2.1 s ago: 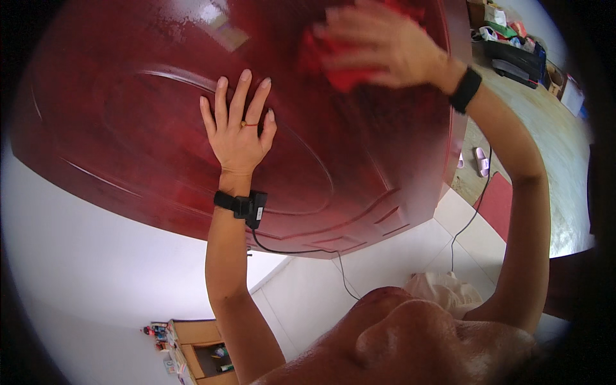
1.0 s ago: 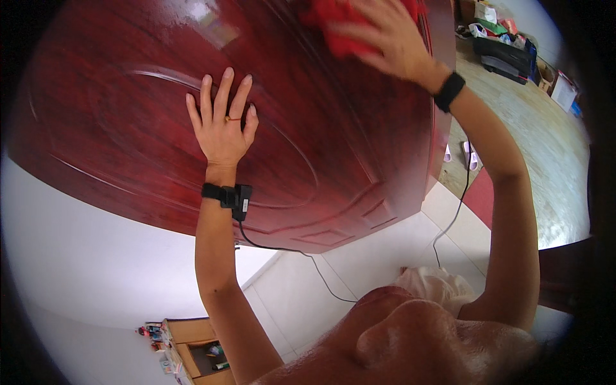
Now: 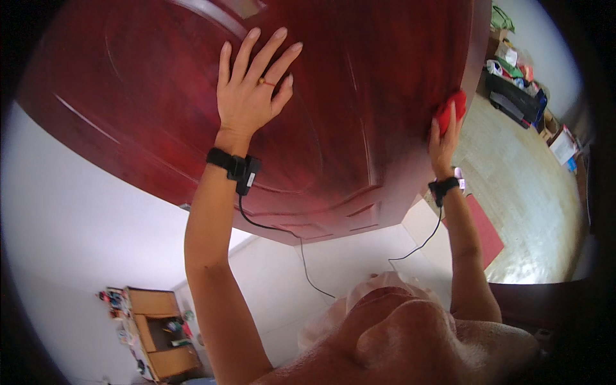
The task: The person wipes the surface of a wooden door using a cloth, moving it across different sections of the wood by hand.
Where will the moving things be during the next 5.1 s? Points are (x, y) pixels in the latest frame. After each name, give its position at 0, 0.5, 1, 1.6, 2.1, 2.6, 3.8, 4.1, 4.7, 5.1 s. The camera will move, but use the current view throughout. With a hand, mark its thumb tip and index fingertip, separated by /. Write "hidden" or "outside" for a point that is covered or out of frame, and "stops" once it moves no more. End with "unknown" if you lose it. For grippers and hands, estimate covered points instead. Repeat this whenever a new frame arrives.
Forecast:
red cloth: (450, 112) (420, 66) (378, 140) (361, 142) (350, 117) (378, 57) (365, 96) (357, 33) (303, 54) (263, 155)
left hand: (281, 76)/(291, 48) (279, 78)/(288, 47) (285, 78)/(298, 44) (295, 80)/(303, 44) (280, 79)/(289, 45) (283, 80)/(293, 46) (290, 80)/(296, 52) (290, 84)/(290, 56) (207, 137)/(200, 120) (192, 134)/(183, 119)
right hand: (436, 106)/(453, 88) (407, 86)/(412, 59) (376, 156)/(367, 152) (352, 154)/(343, 151) (349, 122)/(334, 106) (363, 84)/(356, 58) (355, 124)/(332, 118) (334, 39)/(332, 4) (302, 99)/(277, 83) (263, 161)/(245, 155)

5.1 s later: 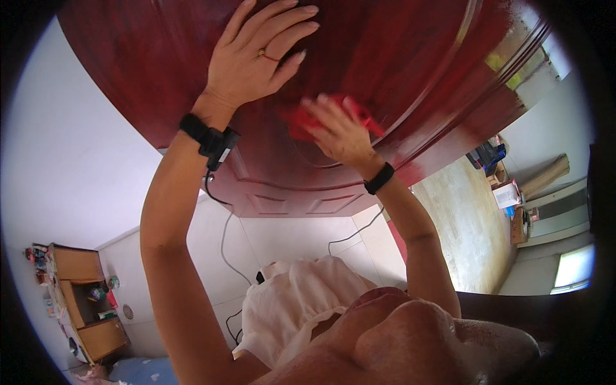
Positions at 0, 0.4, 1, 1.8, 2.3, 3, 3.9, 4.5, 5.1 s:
red cloth: (332, 118) (443, 27) (396, 66) (439, 29) (315, 66) (269, 95) (239, 67) (262, 55) (306, 157)
left hand: (294, 50)/(309, 26) (297, 57)/(311, 34) (299, 66)/(308, 48) (295, 86)/(304, 68) (285, 104)/(290, 101) (282, 132)/(281, 127) (253, 98)/(242, 63) (251, 118)/(247, 83) (292, 184)/(297, 162)
right hand: (322, 124)/(313, 110) (408, 38)/(431, 11) (361, 93)/(354, 76) (393, 54)/(389, 19) (302, 80)/(283, 58) (256, 107)/(245, 88) (245, 86)/(238, 69) (259, 105)/(242, 97) (306, 170)/(290, 166)

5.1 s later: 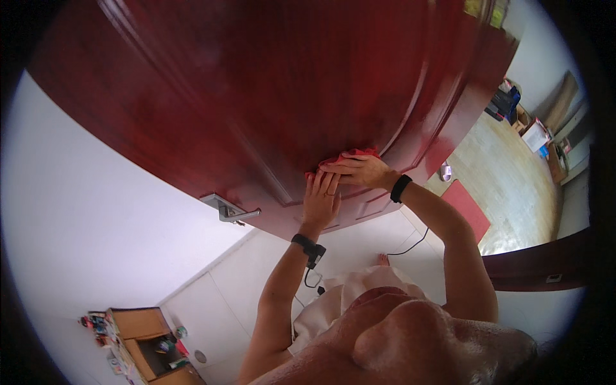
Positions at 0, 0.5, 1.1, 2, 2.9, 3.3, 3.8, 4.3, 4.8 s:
red cloth: (344, 163) (387, 58) (397, 141) (441, 93) (470, 69) (451, 130) (508, 40) (449, 131) (487, 81)
left hand: (338, 193)/(337, 170) (385, 101)/(390, 69) (395, 176)/(396, 152) (433, 136)/(439, 113) (462, 99)/(473, 82) (444, 142)/(453, 128) (464, 85)/(474, 71) (447, 74)/(464, 62) (442, 72)/(458, 60)
right hand: (348, 176)/(332, 176) (385, 97)/(378, 91) (401, 164)/(388, 162) (438, 129)/(431, 123) (461, 97)/(459, 93) (443, 142)/(438, 138) (492, 38)/(498, 27) (451, 140)/(451, 139) (477, 73)/(489, 58)

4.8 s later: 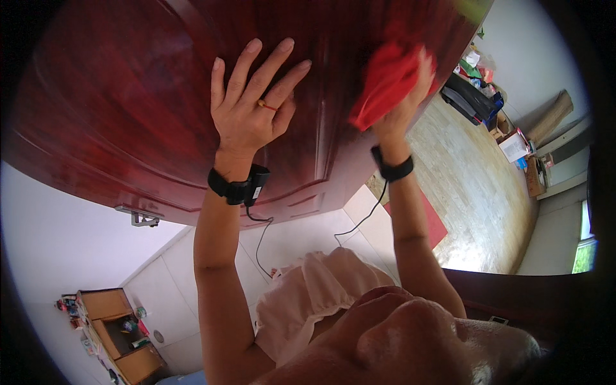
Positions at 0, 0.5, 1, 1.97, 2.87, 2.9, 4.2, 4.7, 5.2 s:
red cloth: (391, 83) (412, 64) (387, 160) (371, 153) (353, 96) (352, 96) (323, 130) (222, 171) (222, 91)
left hand: (281, 85)/(305, 62) (283, 86)/(297, 68) (282, 86)/(296, 67) (277, 88)/(299, 68) (285, 85)/(306, 67) (289, 85)/(309, 67) (152, 170)/(147, 159) (154, 171)/(151, 158) (157, 173)/(155, 160)
right hand: (376, 72)/(396, 46) (392, 88)/(404, 67) (380, 152)/(402, 141) (358, 154)/(373, 138) (329, 107)/(349, 82) (330, 102)/(356, 76) (298, 136)/(315, 118) (221, 168)/(216, 155) (204, 102)/(219, 66)

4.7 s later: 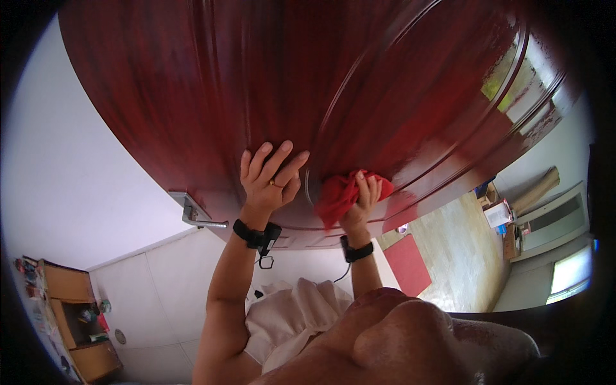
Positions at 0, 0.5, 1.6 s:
red cloth: (348, 195) (447, 150) (349, 204)
left hand: (292, 172)/(306, 157) (295, 176)/(307, 162) (281, 174)/(287, 161)
right hand: (341, 193)/(353, 180) (418, 144)/(447, 130) (334, 208)/(340, 200)

